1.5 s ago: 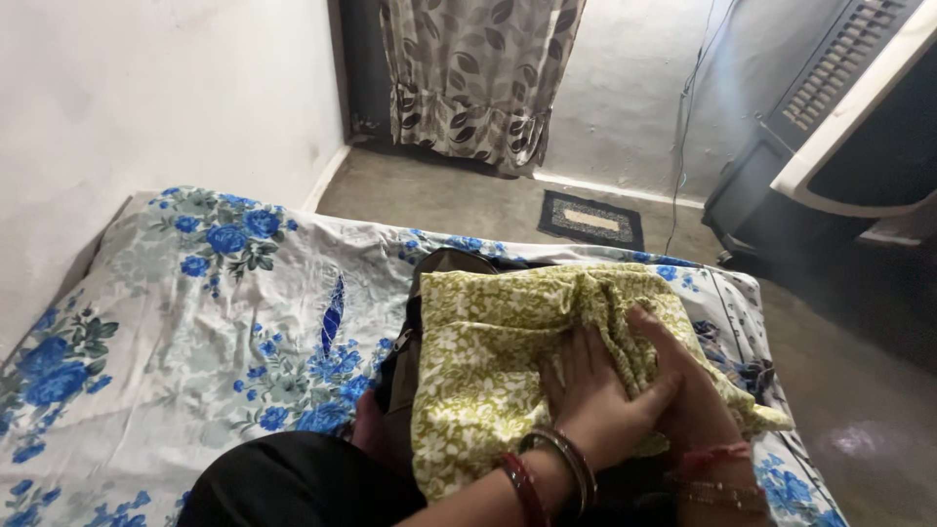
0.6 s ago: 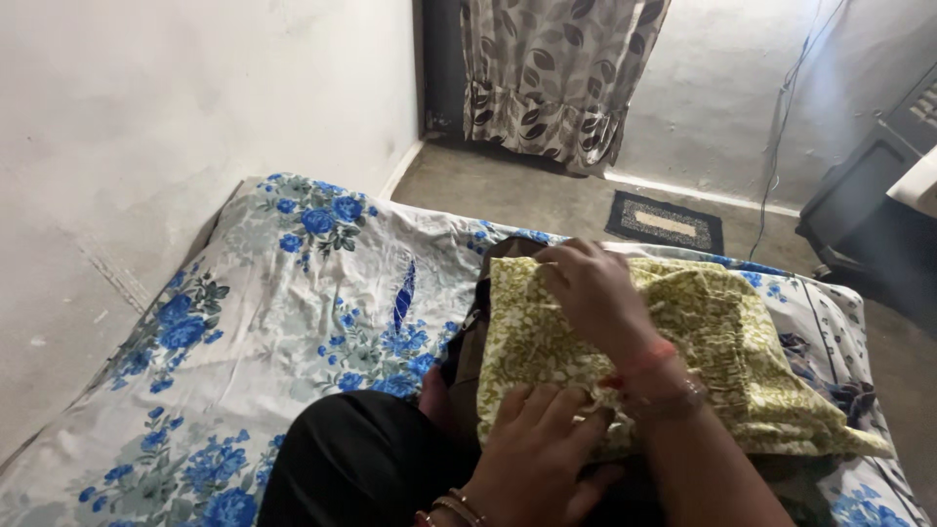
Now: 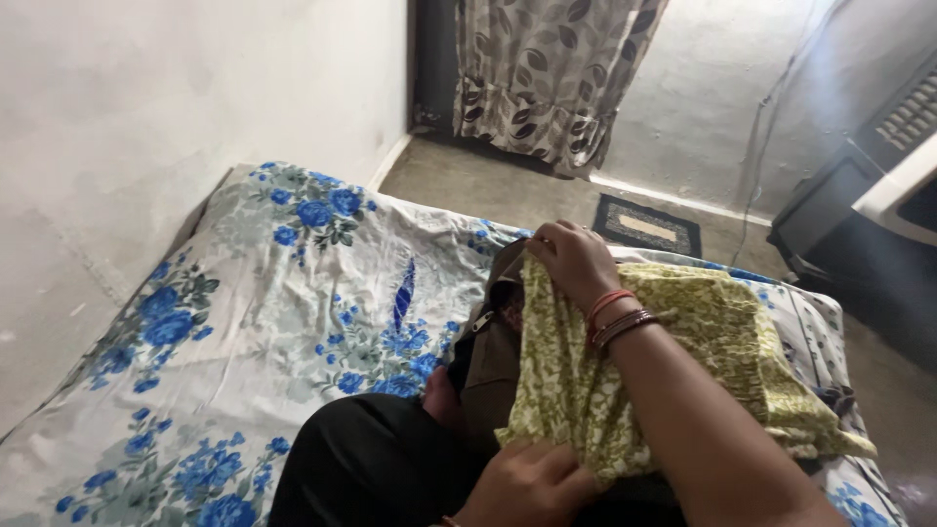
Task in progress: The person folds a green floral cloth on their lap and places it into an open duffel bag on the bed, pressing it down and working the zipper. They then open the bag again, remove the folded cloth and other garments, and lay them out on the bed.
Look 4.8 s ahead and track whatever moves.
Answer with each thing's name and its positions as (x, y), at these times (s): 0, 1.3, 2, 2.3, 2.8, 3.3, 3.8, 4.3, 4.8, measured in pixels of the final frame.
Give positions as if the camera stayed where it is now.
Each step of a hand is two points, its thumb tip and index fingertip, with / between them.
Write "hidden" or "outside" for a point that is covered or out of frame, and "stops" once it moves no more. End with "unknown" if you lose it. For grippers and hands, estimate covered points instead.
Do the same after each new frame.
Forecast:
green floral cloth: (651, 366) (653, 351) (633, 367) (633, 347) (628, 360) (613, 366) (610, 350) (577, 357) (536, 364)
left hand: (596, 503)/(590, 480) (543, 250)/(533, 254) (497, 288)/(492, 306) (503, 249)/(505, 254) (521, 286)/(509, 279) (524, 338)/(486, 332) (521, 299)/(536, 288) (454, 268)/(472, 266) (440, 261)/(464, 257)
right hand: (526, 238)/(535, 236) (536, 467)/(515, 433) (531, 497)/(531, 479) (554, 492)/(540, 447) (565, 336)/(565, 300) (604, 344)/(623, 300) (596, 316)/(606, 280) (545, 342)/(547, 303) (568, 354)/(570, 337)

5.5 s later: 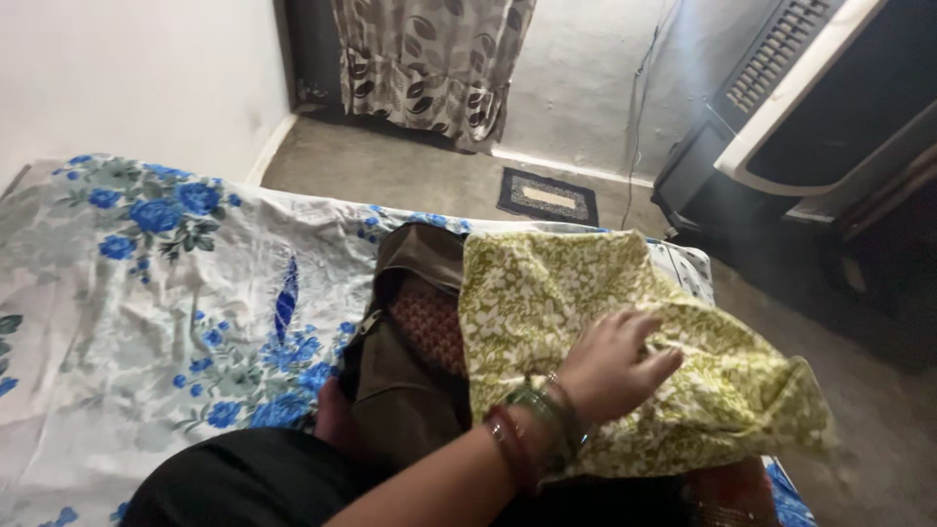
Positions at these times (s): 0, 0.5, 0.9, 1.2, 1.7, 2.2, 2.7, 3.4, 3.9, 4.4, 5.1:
green floral cloth: (600, 351) (590, 366) (544, 314) (533, 315) (537, 321) (540, 324) (532, 318) (533, 315) (530, 316) (519, 322) (527, 321)
left hand: (679, 348)/(662, 313) (504, 321)/(467, 282) (451, 251)/(413, 241) (489, 295)/(494, 269) (446, 267)/(438, 242) (427, 268)/(416, 256) (511, 299)/(520, 275) (567, 311)/(558, 266) (572, 322)/(542, 278) (600, 260)/(558, 226) (678, 384)/(665, 368)
right hand: (782, 316)/(723, 310) (691, 358)/(675, 357) (675, 305)/(676, 290) (689, 316)/(674, 287) (554, 385)/(556, 346) (459, 440)/(467, 434) (542, 415)/(543, 392) (627, 393)/(625, 374) (675, 388)/(667, 376) (632, 418)/(637, 390) (697, 409)/(683, 417)

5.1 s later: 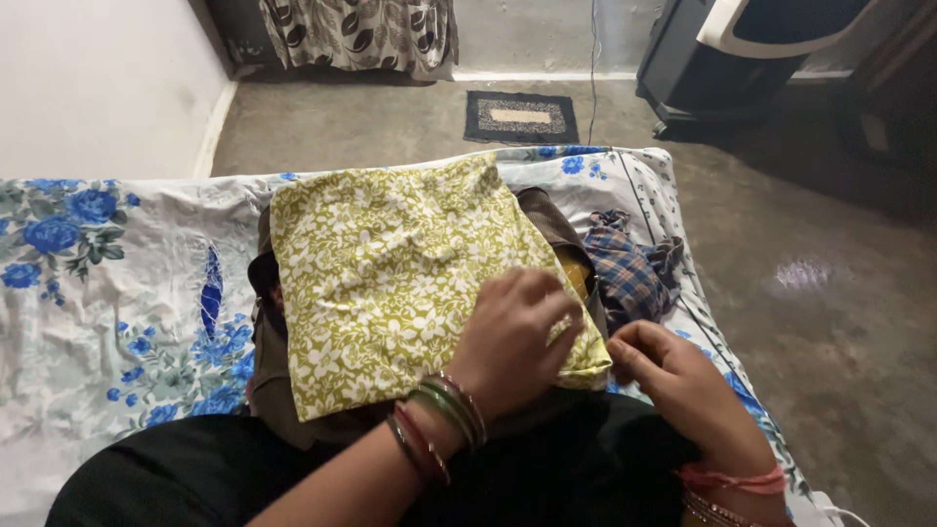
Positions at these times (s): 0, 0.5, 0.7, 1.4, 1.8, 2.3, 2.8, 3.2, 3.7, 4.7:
green floral cloth: (417, 285) (412, 284) (414, 285) (413, 278) (418, 290) (416, 273) (437, 291) (436, 292) (426, 299) (425, 290)
left hand: (578, 327)/(566, 311) (543, 351)/(538, 335) (550, 340)/(546, 327) (543, 369)/(547, 363) (548, 352)/(551, 337) (505, 319)/(467, 246) (522, 327)/(501, 262) (510, 166)/(480, 158) (504, 218)/(492, 178) (362, 370)/(278, 307)
right hand: (614, 346)/(606, 354) (600, 362)/(591, 363) (589, 354)/(599, 328) (590, 337)/(592, 319) (625, 344)/(616, 336) (573, 308)/(584, 315) (572, 269)/(589, 279) (555, 288)/(571, 299) (562, 296)/(571, 306) (444, 389)/(378, 337)

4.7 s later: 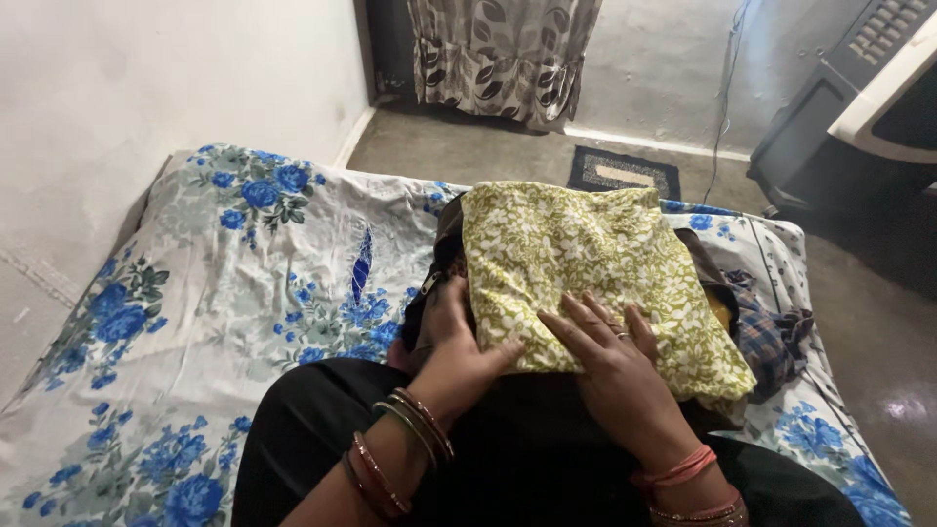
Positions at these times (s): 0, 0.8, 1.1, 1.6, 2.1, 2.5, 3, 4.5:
green floral cloth: (586, 285) (586, 289) (571, 306) (590, 321) (578, 311) (573, 294) (585, 291) (579, 283)
left hand: (514, 342)/(456, 277) (512, 297)/(474, 249) (527, 262)/(525, 223) (541, 244)/(528, 210) (558, 263)/(539, 222) (597, 326)/(603, 276) (587, 374)/(581, 326) (724, 333)/(728, 319)
right hand: (585, 372)/(545, 312) (487, 276)/(471, 250) (529, 223)/(517, 204) (641, 232)/(645, 210) (624, 269)/(641, 238) (607, 327)/(617, 281) (738, 323)/(733, 309) (719, 339)/(723, 318)

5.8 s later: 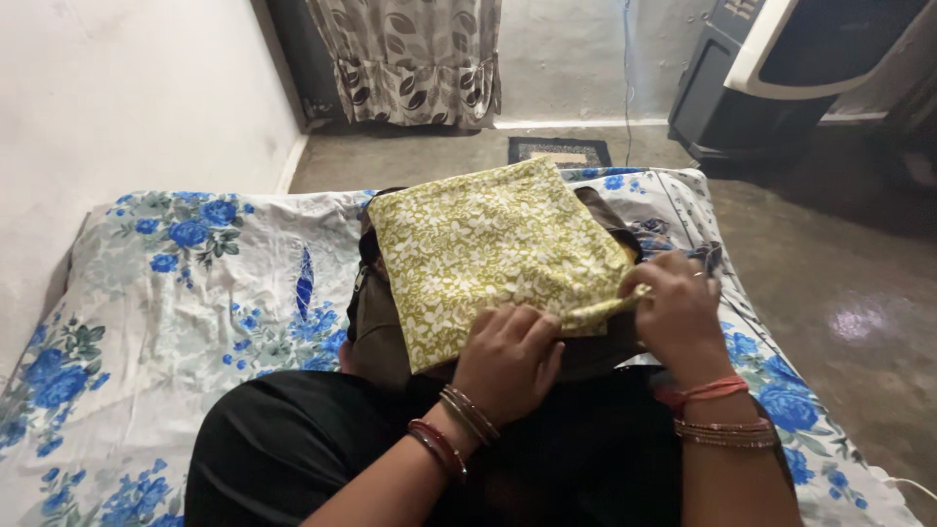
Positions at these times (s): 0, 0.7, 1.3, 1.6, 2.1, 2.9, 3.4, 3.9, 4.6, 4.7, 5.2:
green floral cloth: (490, 261) (511, 254) (530, 223) (482, 328) (593, 279) (518, 286) (529, 296) (473, 275) (458, 290) (474, 303) (497, 305)
brown duffel bag: (381, 322) (381, 322) (381, 322) (381, 322) (381, 322) (503, 263) (441, 267) (449, 264) (423, 267) (413, 268) (449, 269)
left hand: (557, 347)/(552, 324) (445, 290)/(400, 261) (472, 248)/(491, 241) (510, 270)/(549, 269) (559, 225)/(595, 225) (482, 226)/(496, 215) (462, 213)/(471, 206) (453, 204)/(459, 193) (432, 191)/(433, 183) (430, 195)/(433, 182) (396, 227)/(395, 202)
right hand: (644, 296)/(624, 291) (492, 350)/(497, 277) (527, 288)/(534, 226) (578, 344)/(522, 318) (552, 294)/(607, 240) (494, 297)/(511, 241) (556, 223)/(618, 193) (501, 204)/(524, 155) (408, 285)/(409, 242) (421, 268)/(426, 231) (438, 238)/(441, 221)

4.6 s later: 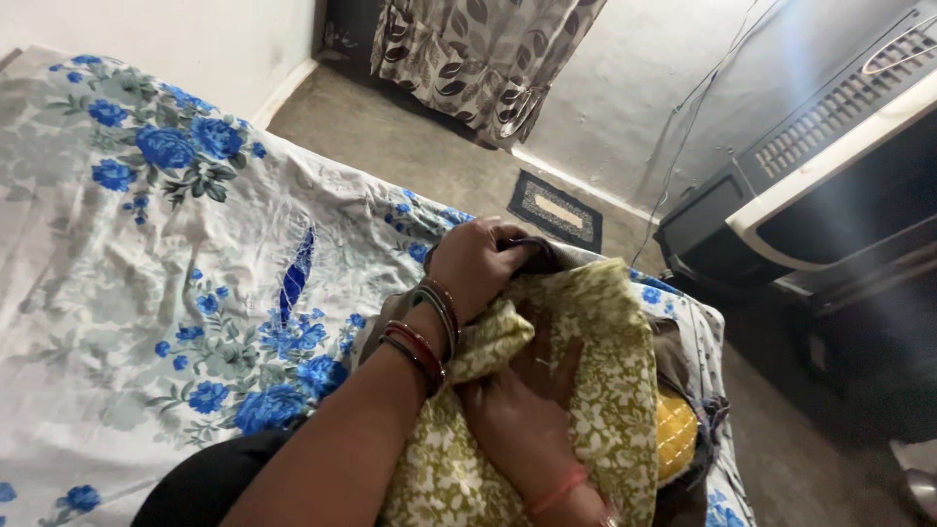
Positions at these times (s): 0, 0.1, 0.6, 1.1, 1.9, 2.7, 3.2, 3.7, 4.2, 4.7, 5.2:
green floral cloth: (534, 403) (526, 408) (530, 402) (544, 394) (558, 413) (542, 416) (527, 392) (574, 393) (569, 398) (571, 380) (582, 375)
brown duffel bag: (542, 388) (541, 394) (557, 389) (555, 401) (594, 398) (593, 374) (578, 395) (578, 398) (588, 412) (586, 412) (602, 424)
left hand: (529, 255)/(528, 242) (531, 262)/(536, 245) (463, 276)/(471, 243) (510, 272)/(493, 268) (562, 298)/(575, 250) (608, 344)/(609, 333) (487, 297)/(499, 268) (449, 278)/(423, 272) (472, 335)/(483, 369) (503, 379)/(462, 381) (523, 383)/(500, 414)
right hand: (463, 365)/(487, 312) (470, 335)/(491, 291) (488, 294)/(494, 274) (449, 307)/(455, 276) (559, 341)/(574, 311) (570, 336)/(565, 320) (597, 329)/(597, 334) (467, 422)/(508, 336) (479, 458)/(527, 355) (561, 350)/(544, 337) (477, 407)/(461, 389)

